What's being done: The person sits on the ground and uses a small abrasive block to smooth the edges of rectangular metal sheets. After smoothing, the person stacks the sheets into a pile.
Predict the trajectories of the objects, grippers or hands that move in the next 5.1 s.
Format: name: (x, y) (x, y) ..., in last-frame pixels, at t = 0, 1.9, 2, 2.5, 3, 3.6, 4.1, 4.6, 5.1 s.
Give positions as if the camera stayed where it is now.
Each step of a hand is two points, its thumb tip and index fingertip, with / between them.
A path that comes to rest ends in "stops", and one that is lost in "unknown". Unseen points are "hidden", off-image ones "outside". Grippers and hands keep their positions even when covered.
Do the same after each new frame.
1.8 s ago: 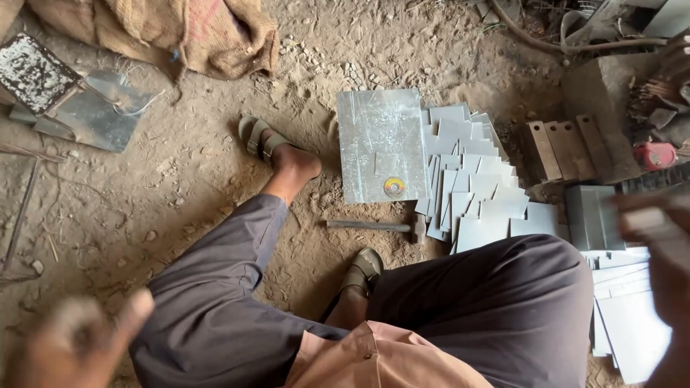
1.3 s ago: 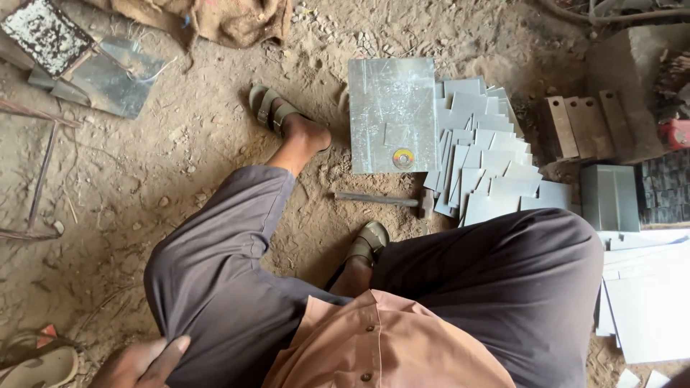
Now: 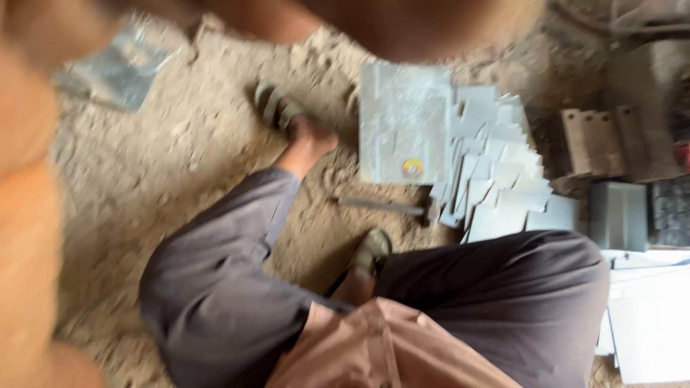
small round yellow disc: (412, 168) (412, 168) (412, 168) (412, 168) (406, 171) (371, 165) stops
small square metal piece: (407, 148) (407, 148) (407, 148) (407, 148) (407, 148) (412, 159) (392, 166) stops
right hand: (555, 112)/(556, 110) (367, 236)/(371, 154) (292, 343)/(235, 293) (361, 301)/(358, 279) (409, 154)/(413, 133) (401, 170)/(409, 153) (405, 195)/(409, 186) (449, 176)/(450, 174) (422, 191)/(430, 179)

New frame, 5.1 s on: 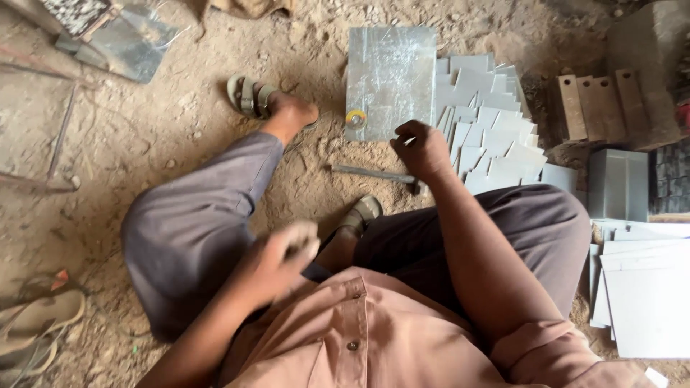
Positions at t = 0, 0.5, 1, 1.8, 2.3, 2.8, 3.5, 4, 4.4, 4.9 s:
large rectangular galvanized metal sheet: (391, 84) (372, 99) (394, 7) (388, 88) (386, 81) (388, 90) stops
small round yellow disc: (355, 119) (340, 131) (347, 21) (351, 118) (333, 112) (354, 117) (388, 123) (379, 123) (372, 124) (363, 125)
small square metal piece: (381, 119) (381, 119) (381, 119) (381, 119) (381, 119) hidden hidden hidden hidden (351, 126)
left hand: (312, 249)/(309, 230) (340, 134)/(334, 124) (347, 31)/(340, 15) (353, 121)/(343, 109) (331, 111)/(332, 112) (349, 117)/(353, 116) (335, 165)/(326, 148) (336, 147)/(323, 129) (323, 83)/(308, 65) (345, 151)/(336, 135)
right hand: (394, 142)/(403, 132) (400, 144)/(404, 147) (431, 44)/(442, 51) (412, 132)/(428, 127) (359, 140)/(372, 112) (353, 130)/(361, 96) (390, 111)/(388, 117) (406, 140)/(405, 141) (398, 161)/(405, 151) (349, 139)/(357, 115)

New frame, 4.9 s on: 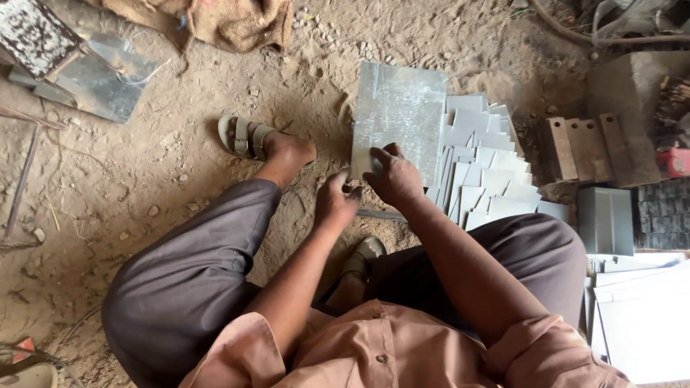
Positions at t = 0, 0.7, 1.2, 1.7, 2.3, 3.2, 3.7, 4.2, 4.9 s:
small round yellow disc: (379, 162) (385, 170) (385, 170) (391, 165) (387, 146) (358, 145) (350, 146) (387, 162) (385, 192)
left hand: (359, 188)/(349, 169) (357, 181)/(354, 175) (354, 182)/(354, 176) (355, 181)/(351, 170) (364, 166)/(369, 171) (365, 162)/(369, 168) (364, 164)/(369, 174) (365, 165)/(366, 172) (364, 163)/(365, 168)
right hand: (364, 176)/(372, 150) (374, 186)/(379, 159) (374, 186)/(377, 158) (380, 180)/(385, 152) (387, 150)/(392, 138) (357, 147)/(352, 146) (351, 150)/(345, 148) (382, 163)/(389, 157) (385, 191)/(388, 183)

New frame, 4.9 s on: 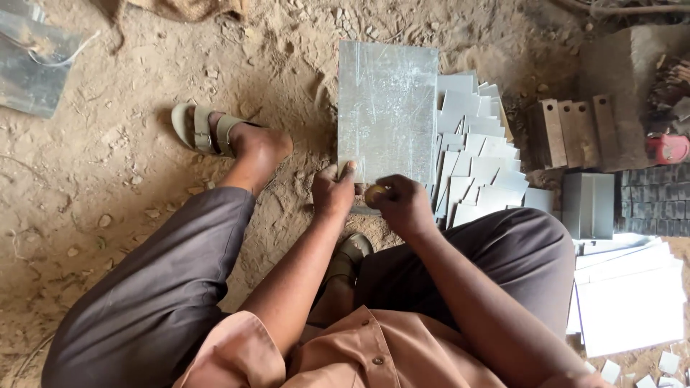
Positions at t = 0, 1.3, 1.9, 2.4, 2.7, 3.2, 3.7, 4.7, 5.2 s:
large rectangular galvanized metal sheet: (388, 114) (405, 135) (386, 122) (386, 122) (386, 122) (386, 122) (386, 122) (393, 68) (385, 84)
small round yellow disc: (377, 195) hidden hidden (360, 147) (352, 160) (353, 160) (353, 155) hidden hidden
small square metal piece: (351, 170) (342, 146) (340, 160) (332, 160) (331, 159) (332, 158) (337, 155) (544, 136) (543, 140)
left hand: (353, 163)/(354, 168) (331, 143)/(332, 143) (331, 153)/(333, 157) (322, 177)/(314, 168) (322, 174)/(318, 167) (322, 175)/(318, 168) (328, 173)/(319, 158) (295, 118)/(297, 122) (286, 148)/(292, 138)
right hand: (377, 195)/(380, 185) (439, 170)/(453, 177) (458, 130)/(457, 128) (347, 161)/(354, 143) (337, 170)/(341, 146) (340, 176)/(344, 147) (343, 172)/(344, 147) (554, 145)/(547, 148) (553, 147)/(543, 150)

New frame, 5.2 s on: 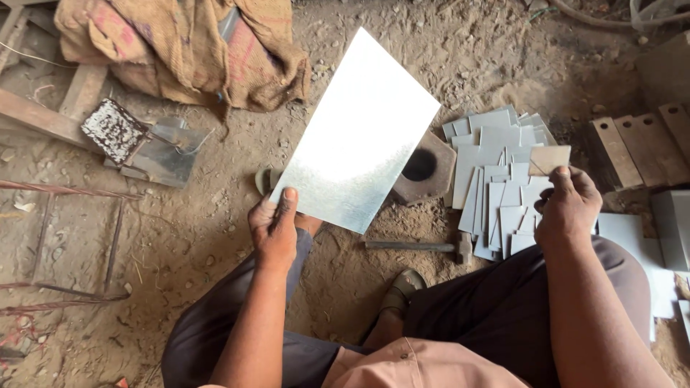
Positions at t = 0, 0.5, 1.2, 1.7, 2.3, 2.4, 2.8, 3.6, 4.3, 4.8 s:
large rectangular galvanized metal sheet: (356, 135) (388, 154) (386, 150) (386, 150) (386, 150) (386, 150) (385, 151) (378, 142) (380, 145) (380, 147)
small round yellow disc: hidden hidden (372, 197) (378, 195) (378, 196) (378, 196) (397, 180) (337, 178) (350, 181) (380, 181)
small square metal piece: (550, 161) (463, 168) (361, 199) (363, 196) (362, 197) (362, 197) (364, 199) (355, 198) stops
left hand: (289, 192)/(296, 184) (352, 191)/(359, 192) (358, 212)/(348, 196) (358, 212)/(352, 203) (353, 212)/(352, 206) (354, 212)/(352, 206) (356, 193)/(354, 197) (358, 194)/(361, 202) stops
right hand: (561, 167)/(553, 170) (475, 178)/(474, 175) (366, 210)/(367, 191) (370, 210)/(370, 185) (370, 214)/(371, 186) (370, 213)/(370, 186) (392, 188)/(389, 164) (339, 183)/(330, 179) (351, 184)/(340, 183) (372, 185)/(377, 169)

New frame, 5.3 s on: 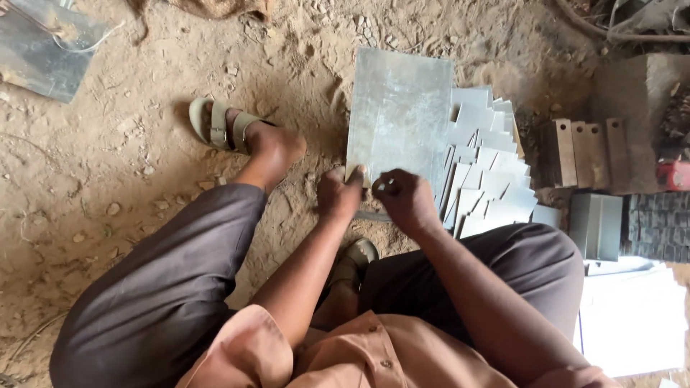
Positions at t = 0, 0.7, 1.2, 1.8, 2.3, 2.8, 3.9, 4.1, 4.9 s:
large rectangular galvanized metal sheet: (400, 122) (400, 118) (406, 121) (401, 137) (397, 134) (397, 134) (397, 134) (397, 134) (394, 128)
small round yellow disc: (384, 189) (387, 211) hidden hidden (374, 157) (350, 161) (361, 163) (367, 159) (350, 140)
small square metal piece: (359, 174) (359, 169) (355, 167) (344, 151) (353, 162) (336, 162) (342, 162) (343, 161) (337, 163)
left hand: (361, 159)/(346, 164) (369, 163)/(351, 165) (345, 163)/(351, 171) (334, 148)/(336, 150) (342, 157)/(340, 154) (328, 181)/(323, 173) (328, 179)/(324, 168) (326, 176)/(316, 158) (338, 158)/(341, 167)
right hand: (380, 178)/(384, 169) (390, 206)/(383, 198) (403, 174)/(407, 190) (446, 168)/(453, 170) (362, 176)/(373, 142) (335, 174)/(346, 150) (347, 181)/(356, 150) (363, 165)/(368, 141) (345, 141)/(342, 136)

